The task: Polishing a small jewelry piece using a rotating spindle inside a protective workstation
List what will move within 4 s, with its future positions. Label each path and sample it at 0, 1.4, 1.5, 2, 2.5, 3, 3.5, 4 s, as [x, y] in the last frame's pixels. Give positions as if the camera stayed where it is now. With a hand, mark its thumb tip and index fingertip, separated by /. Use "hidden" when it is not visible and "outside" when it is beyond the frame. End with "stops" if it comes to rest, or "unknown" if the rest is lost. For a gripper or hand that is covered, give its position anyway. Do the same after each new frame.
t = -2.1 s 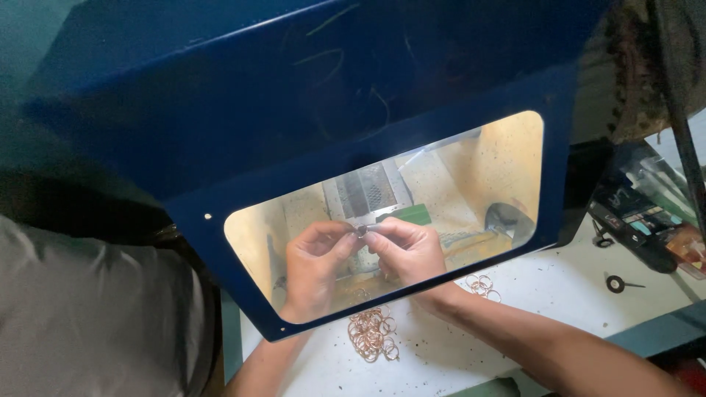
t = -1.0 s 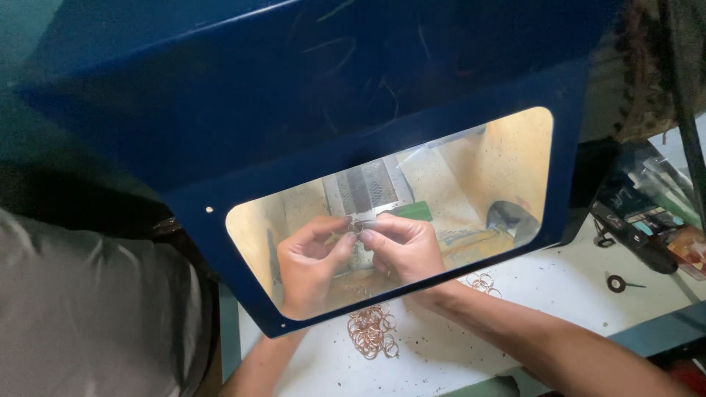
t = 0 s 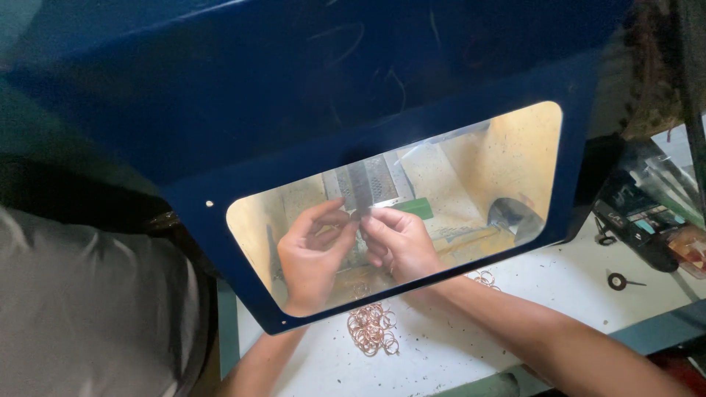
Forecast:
left hand: [360, 225]/[341, 200] [367, 235]/[357, 222] [366, 232]/[354, 217] [352, 210]/[344, 203] [360, 224]/[348, 212] [359, 218]/[352, 213] [353, 212]/[343, 199] [359, 226]/[351, 220]
right hand: [362, 219]/[354, 216] [375, 224]/[368, 234] [375, 220]/[369, 222] [361, 219]/[353, 208] [362, 229]/[357, 215] [369, 219]/[361, 212] [359, 214]/[354, 206] [371, 220]/[362, 211]

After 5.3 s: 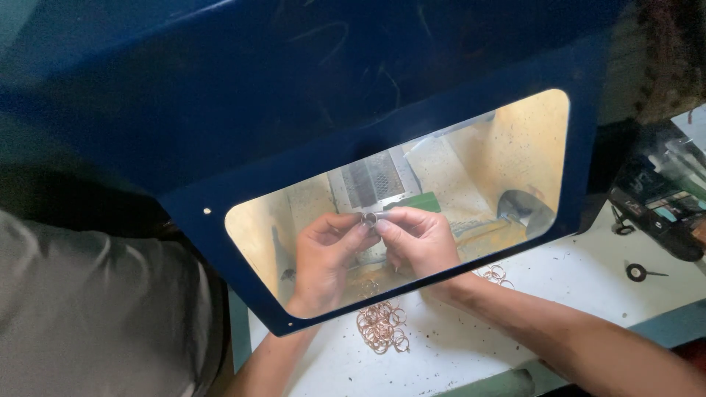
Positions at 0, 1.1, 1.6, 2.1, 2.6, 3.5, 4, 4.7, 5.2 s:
left hand: [369, 226]/[360, 219] [368, 229]/[363, 224] [364, 211]/[357, 213] [367, 233]/[357, 223] [369, 219]/[361, 217] [370, 231]/[360, 224] [366, 212]/[355, 212] [367, 222]/[357, 215] [361, 219]/[346, 202]
right hand: [378, 225]/[369, 218] [376, 230]/[369, 227] [373, 208]/[366, 203] [373, 233]/[366, 224] [379, 216]/[370, 211] [378, 230]/[370, 225] [374, 210]/[367, 209] [375, 221]/[368, 213] [372, 223]/[369, 213]

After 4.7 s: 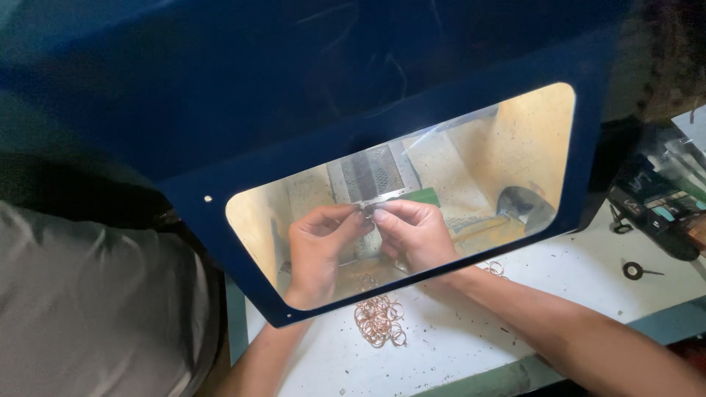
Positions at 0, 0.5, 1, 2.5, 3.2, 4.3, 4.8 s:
left hand: [366, 216]/[357, 209] [361, 212]/[346, 195] [362, 202]/[347, 197] [359, 209]/[339, 201] [354, 204]/[333, 200] [360, 207]/[345, 202] [363, 226]/[356, 215]
right hand: [374, 215]/[368, 207] [371, 217]/[369, 207] [373, 208]/[370, 201] [369, 211]/[367, 210] [363, 207]/[362, 206] [364, 204]/[367, 211] [357, 222]/[367, 225]

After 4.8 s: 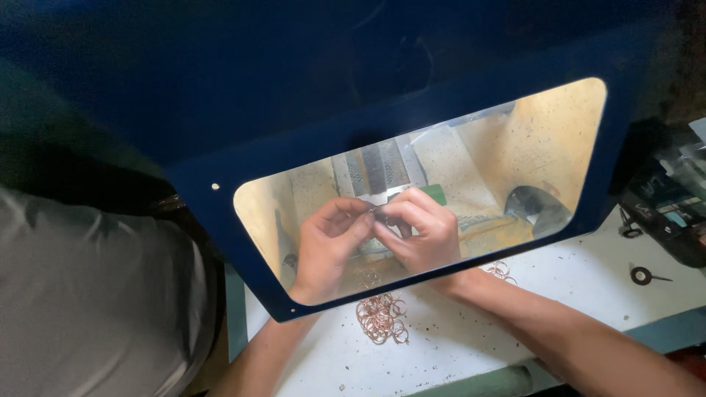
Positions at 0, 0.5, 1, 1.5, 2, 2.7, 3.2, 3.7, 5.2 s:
small copper-colored ring: [373, 212] [372, 205] [373, 198] [373, 195] [374, 195] [378, 212] [374, 211] [376, 214] [376, 200]
left hand: [372, 218]/[364, 206] [371, 217]/[367, 204] [373, 207]/[362, 198] [371, 199]/[358, 186] [370, 201]/[357, 188] [381, 219]/[373, 217] [376, 220]/[364, 202] [370, 216]/[347, 190] [373, 196]/[354, 180]
right hand: [367, 214]/[377, 217] [375, 211]/[376, 209] [374, 202]/[368, 205] [375, 199]/[369, 203] [375, 197]/[371, 204] [377, 214]/[374, 211] [379, 211]/[379, 207] [377, 221]/[378, 212] [376, 206]/[378, 200]

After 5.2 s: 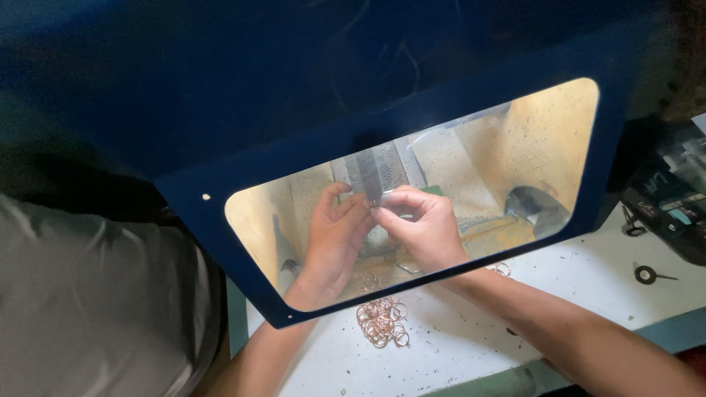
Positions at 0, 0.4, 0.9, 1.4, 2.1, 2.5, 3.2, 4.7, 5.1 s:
left hand: [368, 201]/[350, 186] [370, 201]/[354, 184] [375, 200]/[357, 184] [371, 220]/[338, 201] [368, 202]/[350, 193] [369, 199]/[354, 190] [374, 200]/[358, 189] [373, 200]/[360, 188] [366, 211]/[346, 202]

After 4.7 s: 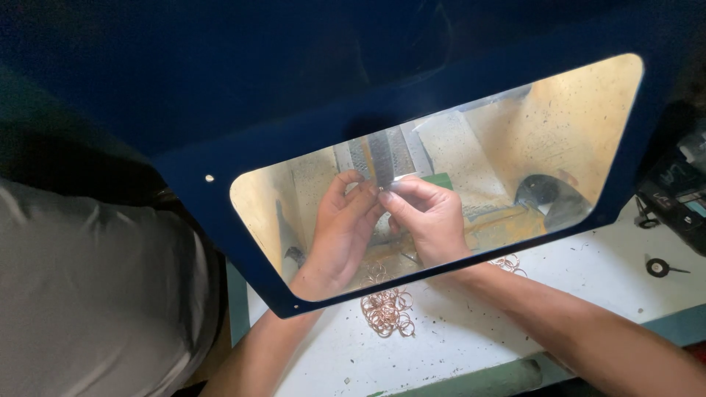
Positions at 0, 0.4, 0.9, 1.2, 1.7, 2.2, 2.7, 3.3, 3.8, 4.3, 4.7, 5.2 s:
small copper-colored ring: [381, 190] [378, 190] [376, 189] [377, 188] [376, 192] [379, 213] [380, 207] hidden hidden hidden hidden hidden
small copper-colored ring: hidden hidden hidden hidden hidden hidden hidden hidden hidden hidden [384, 260] [372, 192]
left hand: [383, 187]/[368, 174] [374, 198]/[353, 188] [375, 193]/[355, 188] [374, 192]/[355, 184] [379, 203]/[359, 196] [382, 218]/[366, 223] [364, 215]/[357, 201] [342, 199]/[344, 191] [341, 200]/[346, 194] [339, 199]/[344, 193] [346, 197]/[352, 193] [369, 201]/[362, 195]
right hand: [380, 193]/[377, 190] [386, 194]/[378, 193] [377, 188]/[370, 195] [378, 187]/[370, 193] [374, 193]/[365, 198] [382, 214]/[373, 211] [387, 209]/[380, 206] [489, 247]/[481, 259] [477, 280]/[470, 276] [402, 308]/[398, 299] [394, 262]/[388, 256] [377, 198]/[383, 184]

